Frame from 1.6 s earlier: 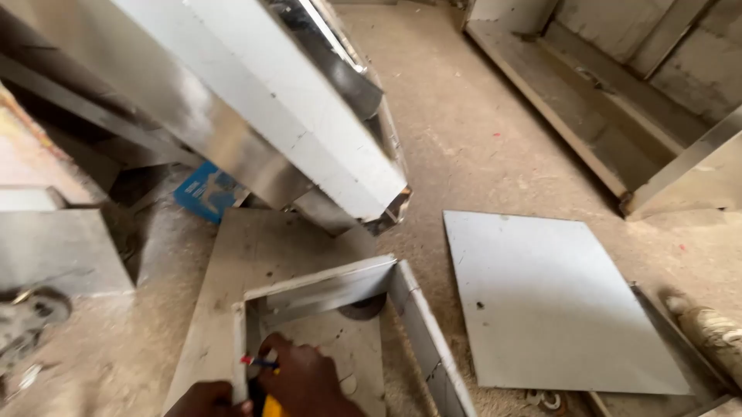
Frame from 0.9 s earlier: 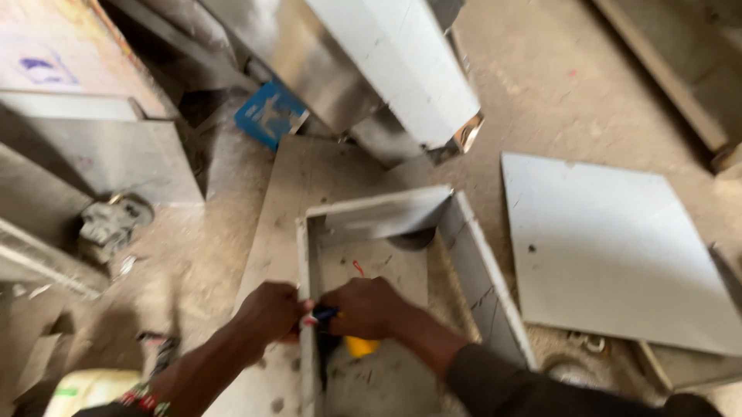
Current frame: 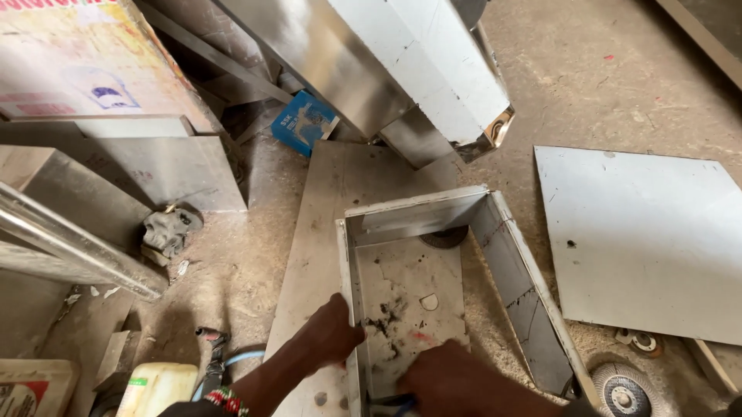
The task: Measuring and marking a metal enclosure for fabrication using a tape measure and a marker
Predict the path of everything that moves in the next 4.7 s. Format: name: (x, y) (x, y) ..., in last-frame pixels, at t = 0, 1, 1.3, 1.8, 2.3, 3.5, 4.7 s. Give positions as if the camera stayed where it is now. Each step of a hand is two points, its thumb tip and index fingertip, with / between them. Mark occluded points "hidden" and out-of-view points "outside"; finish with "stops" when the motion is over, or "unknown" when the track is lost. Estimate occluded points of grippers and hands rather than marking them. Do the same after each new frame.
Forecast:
yellow tape measure: hidden (434, 416) (515, 310) (613, 292) (735, 269) (467, 287) (329, 293)
blue pencil with red end: (403, 408) (382, 395) (472, 269) (590, 241) outside (481, 214) (424, 265)
rectangular metal enclosure frame: (441, 313) (442, 317) (437, 314) (422, 311) (423, 303) (432, 297) (432, 297)
large black and white protective film: hidden (380, 412) (461, 296) (523, 253) (587, 209) (373, 213) (314, 333)
left hand: (362, 330)/(344, 314) (353, 353)/(347, 345) (340, 349)/(340, 340) (336, 340)/(332, 335) (351, 297)/(330, 305) (351, 152)/(368, 189) (306, 281)/(327, 285)
right hand: (418, 411)/(421, 405) (410, 393)/(417, 399) (478, 279)/(500, 288) unknown

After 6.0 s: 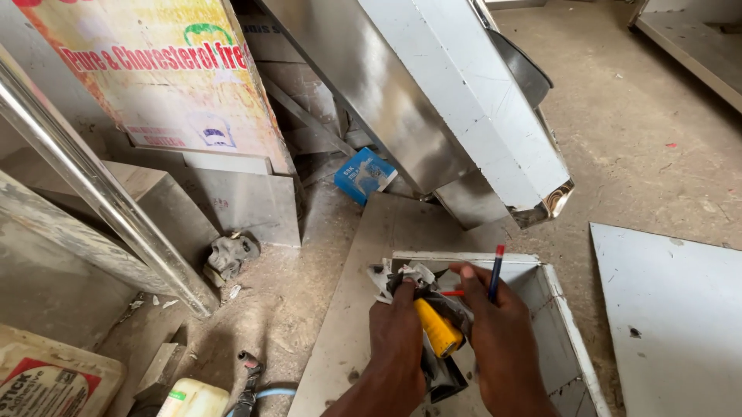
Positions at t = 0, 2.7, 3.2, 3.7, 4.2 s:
yellow tape measure: (438, 328) (467, 396) stops
blue pencil with red end: (495, 276) hidden hidden hidden (447, 282)
large black and white protective film: (417, 301) (302, 300) stops
left hand: (447, 273)/(438, 265) (276, 228)/(284, 243) (289, 228)/(278, 265) (326, 244)/(332, 266) (389, 319)/(384, 310)

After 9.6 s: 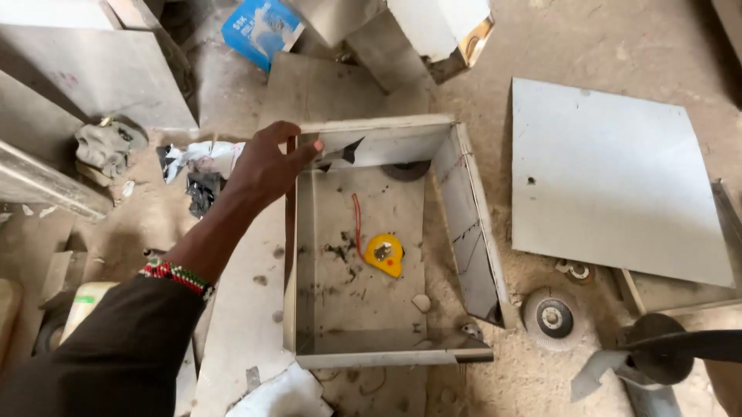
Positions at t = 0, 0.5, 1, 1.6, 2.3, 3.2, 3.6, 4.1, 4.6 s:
blue pencil with red end: hidden hidden hidden (345, 148) (366, 164) (394, 197) (372, 169) (381, 200) (365, 165)
black and white protective film piece: (388, 146) (388, 146) (388, 146) (378, 146) (383, 147) (391, 167) (395, 160) (392, 156) (388, 160)
narrow black film strip: hidden hidden (546, 273) (337, 205) hidden hidden hidden hidden hidden
left hand: (320, 145)/(299, 129) (320, 147)/(299, 134) (304, 162)/(275, 136) (298, 186)/(290, 178) (302, 204)/(288, 184) (297, 233)/(293, 217) (295, 226)/(289, 208) (296, 227)/(278, 200) (296, 228)/(289, 208)

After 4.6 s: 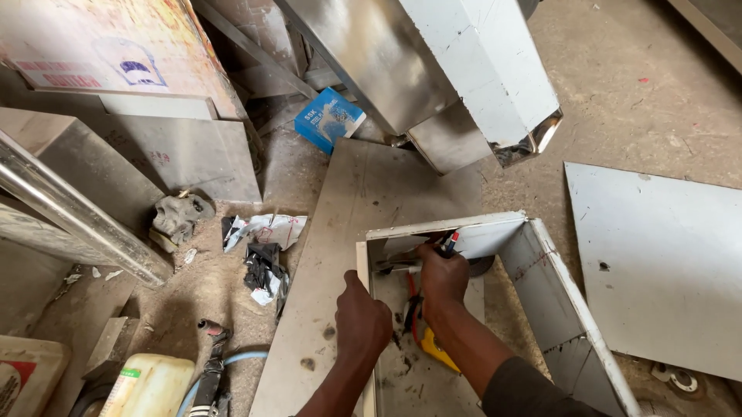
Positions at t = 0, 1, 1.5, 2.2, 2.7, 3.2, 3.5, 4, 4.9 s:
blue pencil with red end: (448, 246) (409, 244) (395, 233) (394, 236) (386, 241) (638, 138) outside (466, 244) (523, 243)
black and white protective film piece: (464, 241) (475, 241) (475, 240) (481, 239) (478, 240) (480, 240) (478, 244) (472, 246) (471, 260)
left hand: (369, 308)/(361, 286) (367, 309)/(365, 287) (370, 315)/(367, 297) (367, 313)/(366, 294) (366, 316)/(369, 298) (368, 313)/(368, 297) (370, 312)/(368, 304) (369, 311)/(363, 295) (367, 314)/(366, 301)
right hand: (418, 249)/(431, 264) (386, 246)/(377, 230) (374, 238)/(375, 237) (371, 251)/(378, 236) (377, 242)/(385, 232) (631, 105)/(642, 103) outside (458, 233)/(453, 254) (504, 230)/(501, 245)

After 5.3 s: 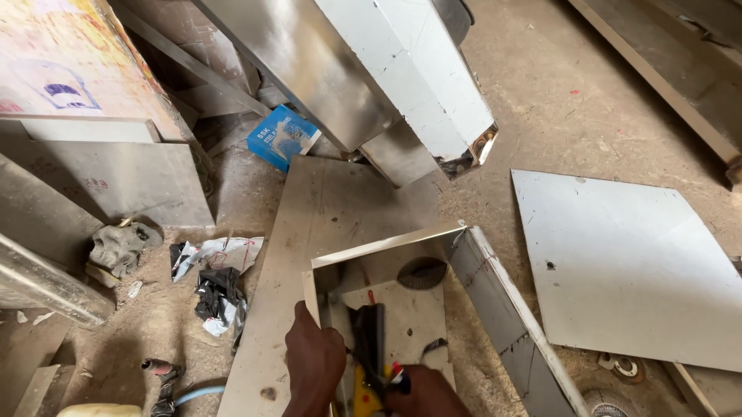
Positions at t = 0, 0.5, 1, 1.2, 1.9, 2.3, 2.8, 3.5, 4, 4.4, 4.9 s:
blue pencil with red end: (395, 376) (626, 194) (464, 271) (451, 300) (425, 305) outside outside outside outside outside (496, 285)
rectangular metal enclosure frame: (427, 344) (422, 345) (423, 344) (423, 344) (381, 327) (385, 325) (390, 323) (389, 324) stops
black and white protective film piece: (369, 342) (523, 176) (454, 350) (432, 334) (432, 384) hidden hidden outside outside (470, 413) (516, 392)
left hand: (321, 334)/(313, 318) (319, 336)/(316, 321) (320, 336)/(318, 324) (321, 333)/(317, 324) (286, 267)/(276, 264) (297, 303)/(286, 301) (289, 304)/(280, 294) (291, 303)/(281, 293) (289, 305)/(282, 300) stops
right hand: (389, 395)/(384, 397) (563, 194)/(573, 196) (439, 283)/(432, 302) (433, 276)/(430, 283) (397, 340)/(393, 311) outside outside outside outside outside (450, 315)/(459, 317)

